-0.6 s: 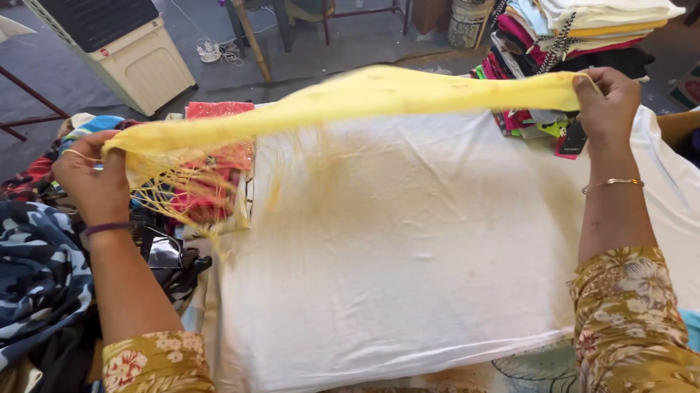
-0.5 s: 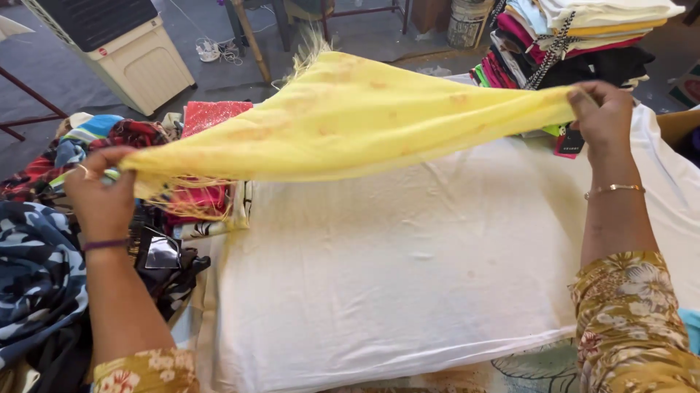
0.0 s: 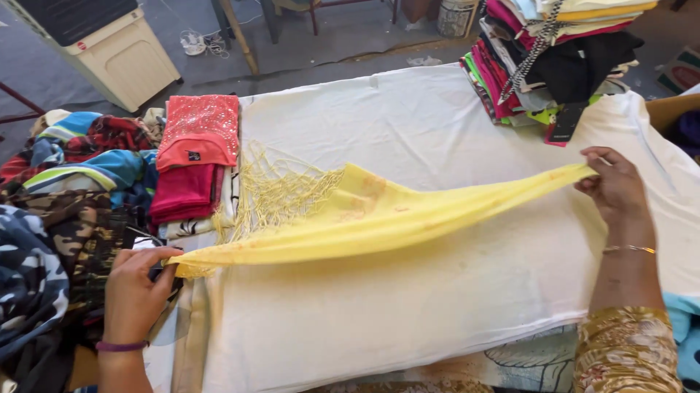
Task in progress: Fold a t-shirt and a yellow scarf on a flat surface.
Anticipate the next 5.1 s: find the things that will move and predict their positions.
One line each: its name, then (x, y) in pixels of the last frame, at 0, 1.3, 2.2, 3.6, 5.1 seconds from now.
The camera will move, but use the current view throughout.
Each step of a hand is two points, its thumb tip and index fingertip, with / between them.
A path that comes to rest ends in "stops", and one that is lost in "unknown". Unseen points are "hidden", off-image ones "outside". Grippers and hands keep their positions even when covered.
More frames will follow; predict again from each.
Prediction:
yellow fringed scarf: (372, 218) (423, 243) (444, 229) (402, 225) (378, 197)
left hand: (181, 262)/(186, 249) (324, 234)/(328, 228) (379, 196)/(376, 180) (458, 290)/(460, 271) (373, 233)/(369, 202)
right hand: (582, 157)/(576, 158) (615, 208)/(616, 207) (612, 201)/(612, 195) (473, 208)/(480, 211) (387, 240)/(378, 228)

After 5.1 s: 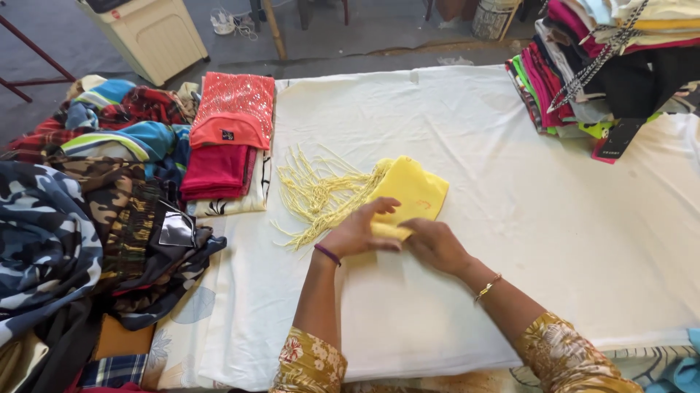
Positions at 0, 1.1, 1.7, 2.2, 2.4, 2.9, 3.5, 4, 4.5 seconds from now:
yellow fringed scarf: (402, 199) (404, 222) (398, 214) (421, 222) (430, 233) (425, 228) (490, 157) (455, 177) (419, 211)
left hand: (396, 237)/(393, 203) (387, 214)/(380, 183) (438, 257)/(438, 212) (411, 218)/(420, 209) (420, 230)/(428, 216) (406, 206)/(419, 200) (421, 232)/(429, 231) (383, 211)/(386, 201) (401, 216)/(411, 207)
right hand: (408, 244)/(399, 231) (428, 218)/(431, 189) (434, 206)/(436, 201) (439, 227)/(452, 168) (436, 242)/(424, 213) (447, 196)/(421, 202) (555, 131)/(512, 117) (498, 151)/(470, 145) (453, 177)/(426, 174)

